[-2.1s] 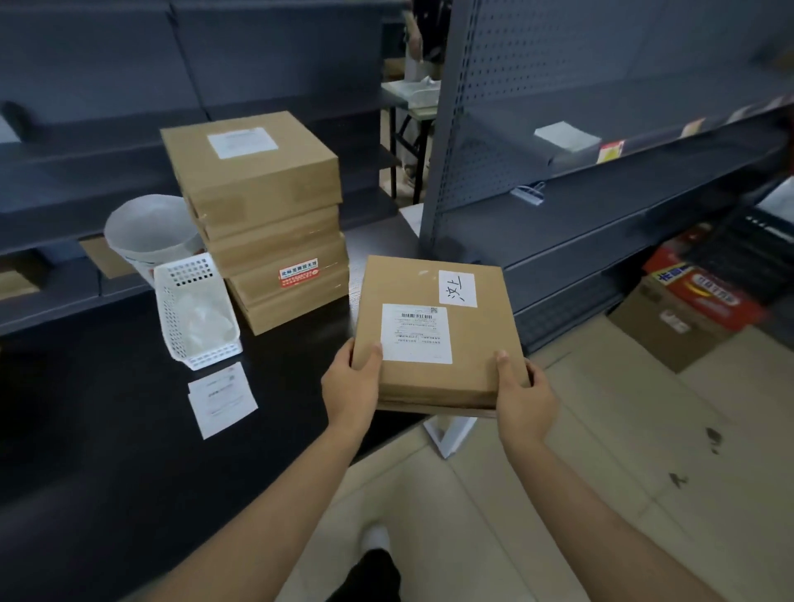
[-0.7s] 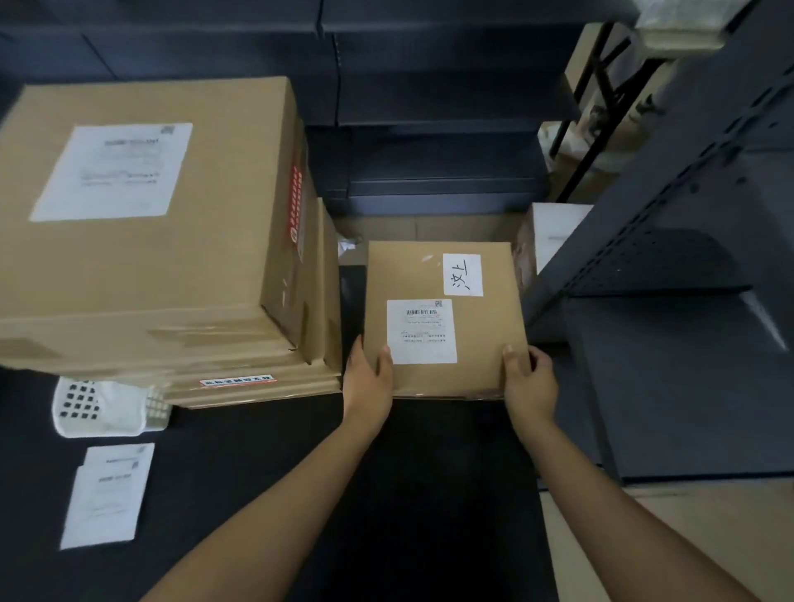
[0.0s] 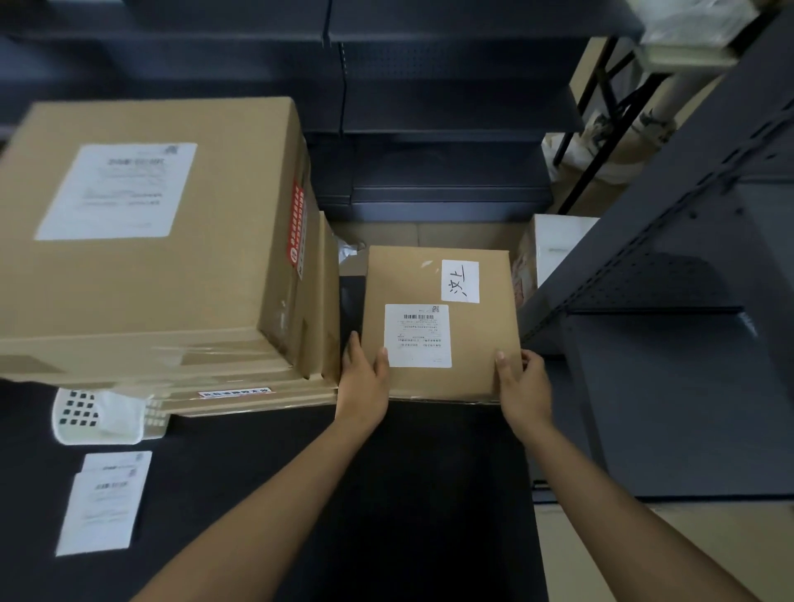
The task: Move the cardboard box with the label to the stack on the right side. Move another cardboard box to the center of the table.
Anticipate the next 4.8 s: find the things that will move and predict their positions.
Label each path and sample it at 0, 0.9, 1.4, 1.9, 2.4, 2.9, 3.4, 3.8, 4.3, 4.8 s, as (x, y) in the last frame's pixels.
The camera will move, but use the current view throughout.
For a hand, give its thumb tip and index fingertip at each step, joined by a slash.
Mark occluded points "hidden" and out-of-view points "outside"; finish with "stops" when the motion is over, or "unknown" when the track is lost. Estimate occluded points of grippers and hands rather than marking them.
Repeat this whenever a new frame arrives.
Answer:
cardboard box with shipping label and handwritten sticker: (440, 324) (434, 365) stops
left hand: (383, 347)/(353, 329) (267, 486)/(270, 464) outside outside outside outside outside outside outside outside
right hand: (500, 350)/(517, 350) (305, 482)/(311, 443) outside outside outside outside outside outside outside outside

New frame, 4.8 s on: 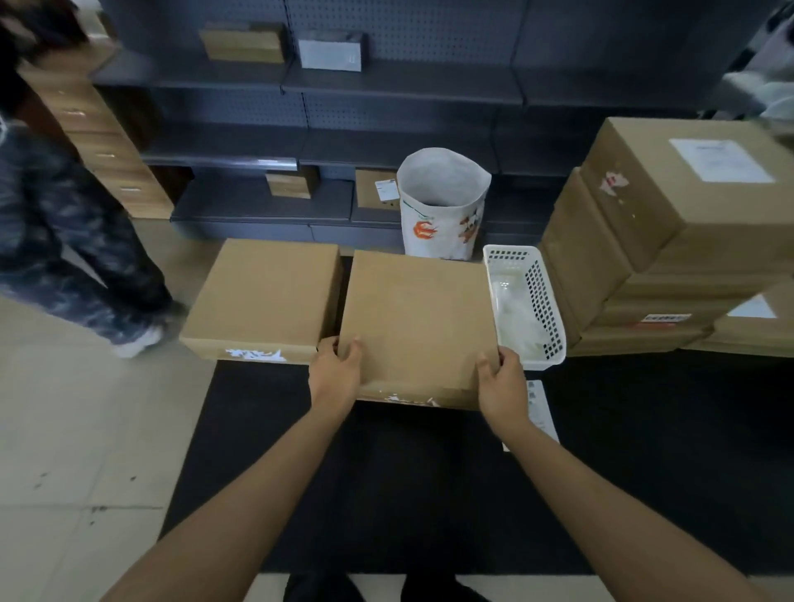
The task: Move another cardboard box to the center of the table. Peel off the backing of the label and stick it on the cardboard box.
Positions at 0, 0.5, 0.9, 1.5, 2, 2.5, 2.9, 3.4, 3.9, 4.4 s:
flat cardboard box with torn tape: (418, 329) (408, 378) stops
white printed shipping label: (538, 418) (538, 418) (538, 418) (538, 418) (538, 418) (533, 429) (530, 430) (539, 406) (513, 339) (417, 320)
left hand: (354, 337)/(340, 336) (351, 400)/(335, 396) (354, 399)/(338, 393) (458, 367)/(457, 345) (498, 372)/(489, 353) (497, 376)/(487, 356) (497, 376)/(487, 355) (495, 373)/(486, 353) (475, 317)/(470, 334) (388, 312)/(380, 303)
right hand: (482, 352)/(496, 346) (466, 405)/(482, 393) (465, 406)/(482, 394) (528, 380)/(533, 364) (553, 410)/(545, 384) (554, 442)/(533, 427) (569, 471)/(558, 452) (567, 449)/(561, 430) (550, 347)/(551, 339) (476, 329)/(472, 314)

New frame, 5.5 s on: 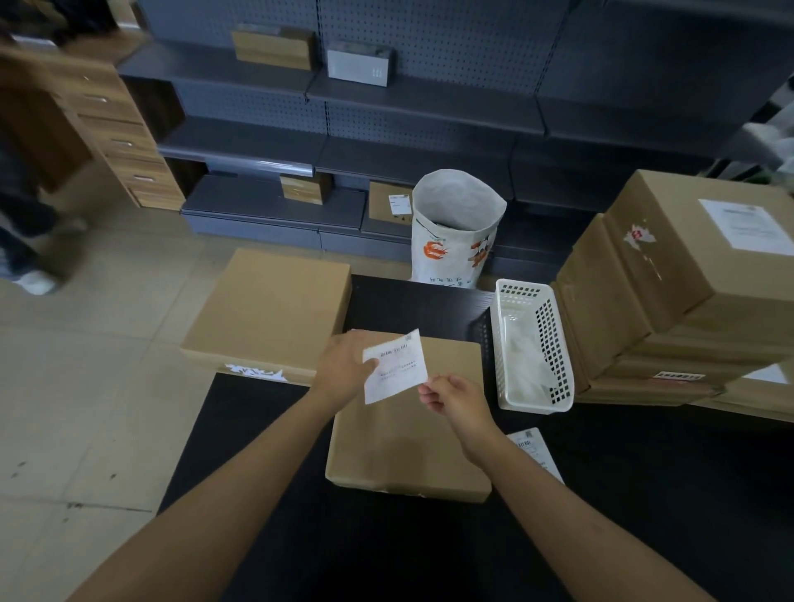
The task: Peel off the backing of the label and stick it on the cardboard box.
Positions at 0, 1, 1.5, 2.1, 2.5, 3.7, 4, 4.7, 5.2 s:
white printed shipping label: (395, 367) (424, 368) (417, 367) (421, 371) (419, 373) (422, 371) (426, 371) (420, 387) (414, 391)
left hand: (370, 358)/(370, 338) (413, 384)/(420, 377) (411, 384)/(417, 383) (412, 389)/(419, 385) (412, 392)/(418, 385) (411, 392)/(417, 382) (415, 392)/(423, 383) (421, 383)/(427, 380) (409, 382)/(414, 387)
right hand: (428, 381)/(417, 389) (425, 374)/(414, 378) (425, 379)/(410, 383) (427, 379)/(413, 385) (425, 383)/(412, 388) (422, 382)/(411, 388) (425, 380)/(414, 388) (423, 384)/(419, 391) (433, 391)/(439, 394)

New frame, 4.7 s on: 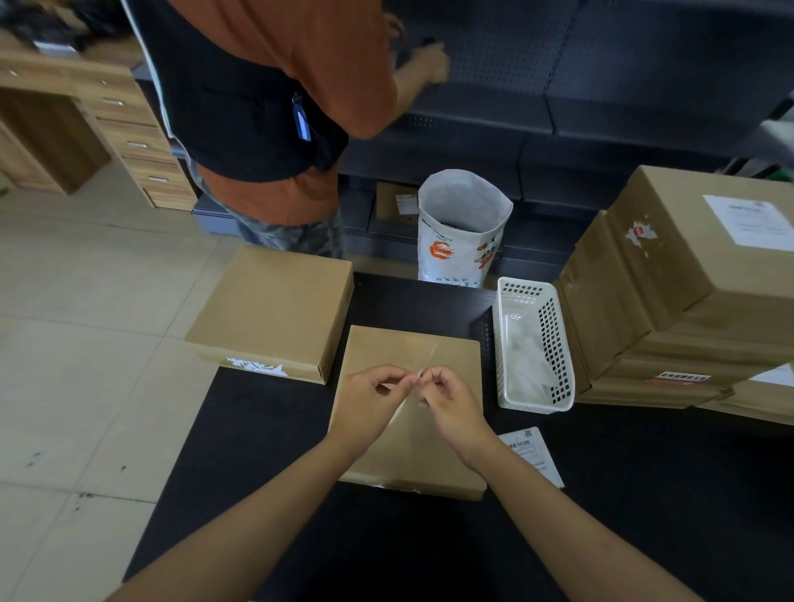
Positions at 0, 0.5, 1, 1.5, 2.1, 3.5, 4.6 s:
white printed shipping label: (416, 382) (410, 387) (410, 367) (392, 335) (452, 349) (453, 348) (414, 388)
white label backing paper: hidden (418, 384) (455, 389) (506, 393) (530, 338) (528, 348) (528, 348)
left hand: (414, 378)/(421, 375) (403, 377)/(408, 381) (379, 351)/(383, 359) (374, 326)/(377, 331) (436, 338)/(445, 346) (470, 353)/(471, 353) (389, 378)/(380, 382)
right hand: (417, 379)/(413, 386) (427, 387)/(433, 389) (486, 398)/(471, 390) (520, 397)/(541, 384) (552, 337)/(550, 334) (466, 340)/(466, 339) (434, 381)/(440, 389)

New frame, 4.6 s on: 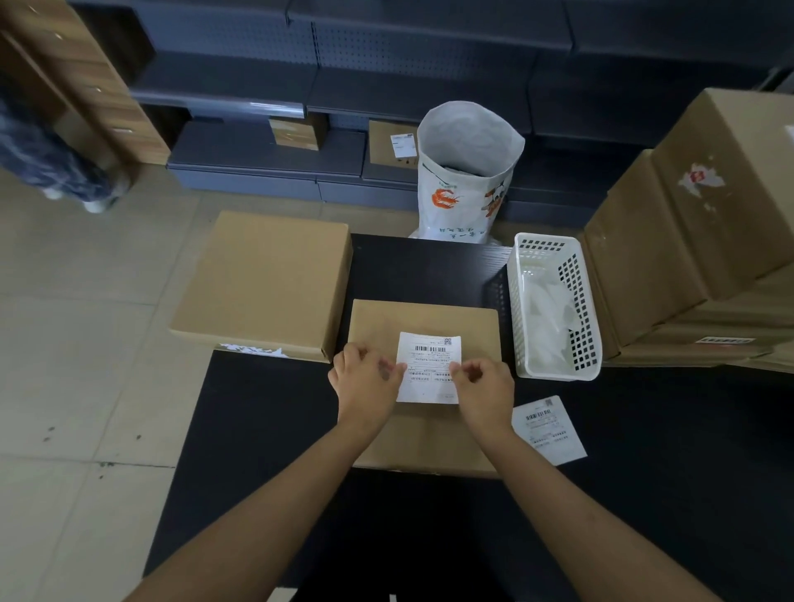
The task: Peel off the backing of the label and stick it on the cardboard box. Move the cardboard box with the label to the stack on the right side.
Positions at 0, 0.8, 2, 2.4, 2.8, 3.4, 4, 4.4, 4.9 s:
left hand: (401, 360)/(390, 364) (399, 370)/(379, 350) (425, 375)/(419, 337) (409, 366)/(384, 340) (424, 398)/(412, 361) (419, 411)/(401, 371) (393, 422)/(356, 397) (372, 409)/(340, 387) (361, 410)/(343, 395)
right hand: (451, 360)/(457, 368) (450, 367)/(466, 364) (424, 377)/(425, 338) (433, 374)/(459, 340) (421, 407)/(423, 368) (425, 418)/(448, 375) (462, 431)/(491, 393) (476, 419)/(517, 391) (474, 419)/(505, 403)

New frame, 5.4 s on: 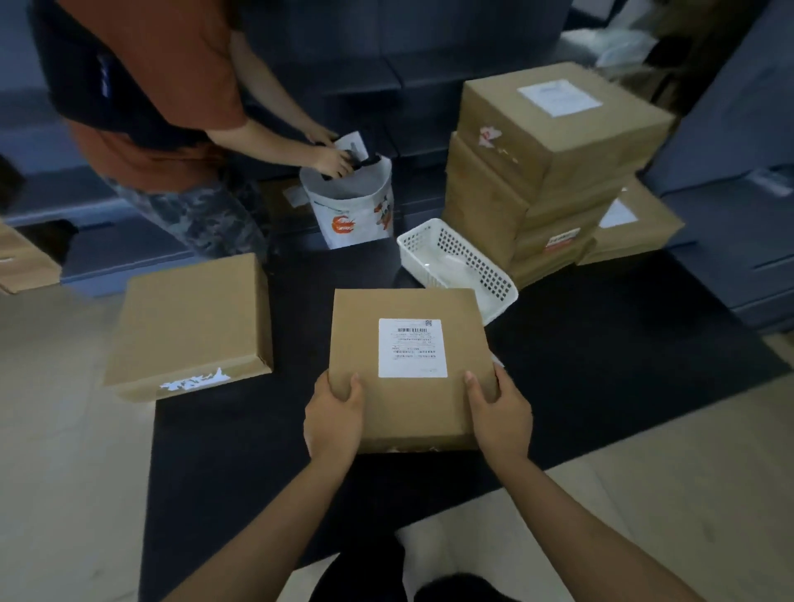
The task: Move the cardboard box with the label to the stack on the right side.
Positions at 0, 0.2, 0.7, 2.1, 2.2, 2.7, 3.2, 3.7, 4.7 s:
flat cardboard box with torn tape: (411, 369) (430, 391) (590, 456) (787, 287) (768, 269) (709, 168) (646, 182) (645, 175) (709, 162)
white printed shipping label: (412, 348) (431, 371) (597, 431) (792, 268) (772, 250) (709, 152) (645, 167) (643, 159) (706, 142)
left hand: (353, 372)/(334, 368) (378, 406)/(355, 399) (545, 458)/(516, 439) (765, 281)/(723, 277) (751, 265)/(708, 264) (686, 166)/(654, 176) (631, 183)/(600, 196) (622, 173)/(595, 186) (695, 182)/(677, 166)
right hand: (469, 372)/(490, 357) (503, 403)/(515, 387) (702, 496)/(719, 483) outside outside (773, 157)/(767, 158) (687, 170)/(682, 172) (682, 165)/(679, 168) (714, 183)/(698, 168)

